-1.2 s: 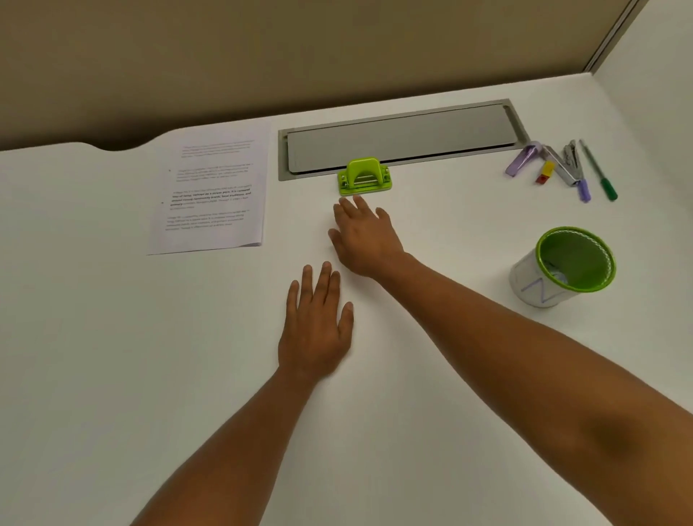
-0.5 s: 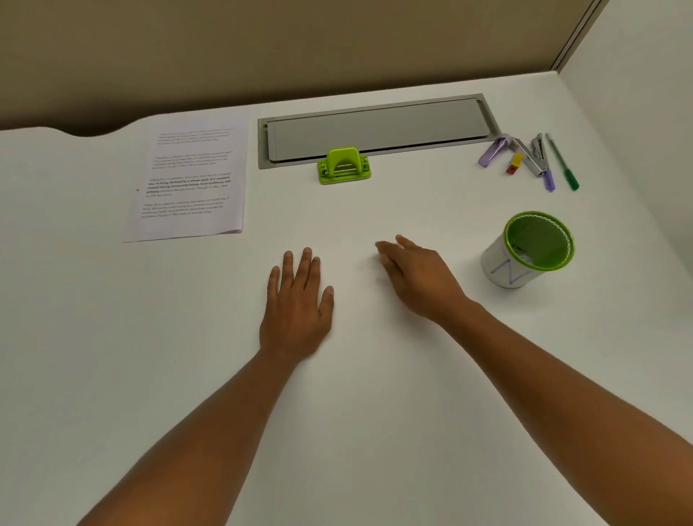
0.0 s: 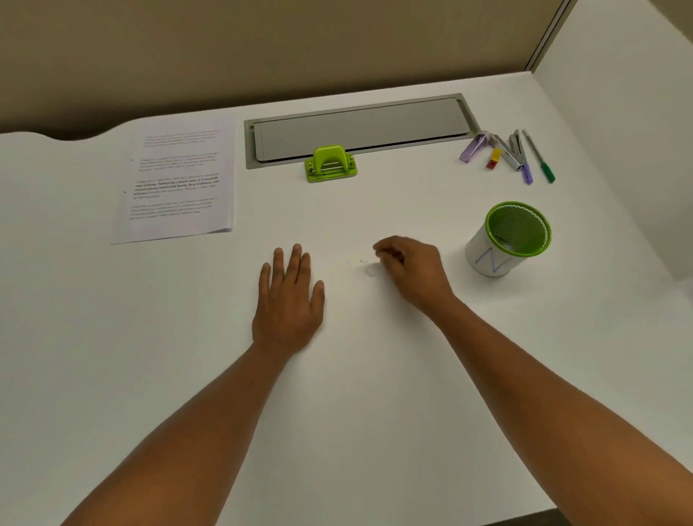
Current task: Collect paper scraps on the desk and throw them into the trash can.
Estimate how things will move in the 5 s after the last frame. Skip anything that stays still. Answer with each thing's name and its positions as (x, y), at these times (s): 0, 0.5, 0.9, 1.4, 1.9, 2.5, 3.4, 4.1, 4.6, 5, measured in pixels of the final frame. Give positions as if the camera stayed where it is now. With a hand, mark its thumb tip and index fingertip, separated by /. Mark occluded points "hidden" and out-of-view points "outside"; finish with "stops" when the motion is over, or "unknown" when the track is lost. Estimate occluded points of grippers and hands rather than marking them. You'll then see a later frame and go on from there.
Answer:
small white paper scrap: (370, 272) (370, 272) (370, 272) (364, 270) (369, 265) (518, 208) hidden hidden hidden hidden
small white paper scrap: hidden hidden hidden hidden hidden (371, 269) (371, 269) (377, 266) (363, 273) (394, 237)
right hand: (388, 253)/(377, 249) (361, 297)/(397, 264) (355, 292)/(383, 257) (368, 271)/(370, 265) (387, 268)/(374, 266) (523, 200)/(517, 204) (406, 251)/(401, 245) (389, 259)/(383, 261) (376, 271)/(374, 276) (397, 246)/(391, 243)

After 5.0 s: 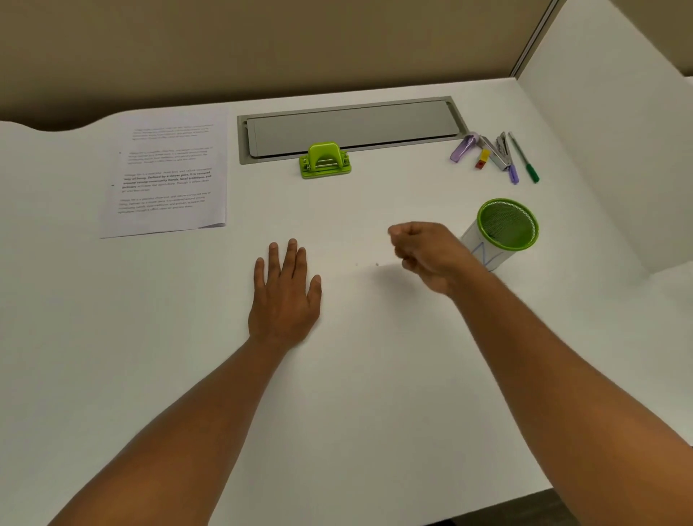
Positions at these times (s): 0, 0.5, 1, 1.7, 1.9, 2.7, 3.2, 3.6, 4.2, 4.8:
small white paper scrap: (390, 231) (513, 202) hidden hidden hidden hidden hidden hidden hidden hidden
small white paper scrap: (377, 265) (377, 265) (377, 265) hidden hidden (353, 264) (447, 213) (514, 213) hidden hidden
right hand: (393, 241)/(388, 237) (514, 200)/(515, 194) (521, 207)/(510, 200) (394, 275)/(388, 259) (391, 294)/(385, 268) (362, 263)/(367, 270) (449, 210)/(449, 217) (521, 212)/(513, 210) (388, 247)/(387, 248) (375, 258)/(377, 263)

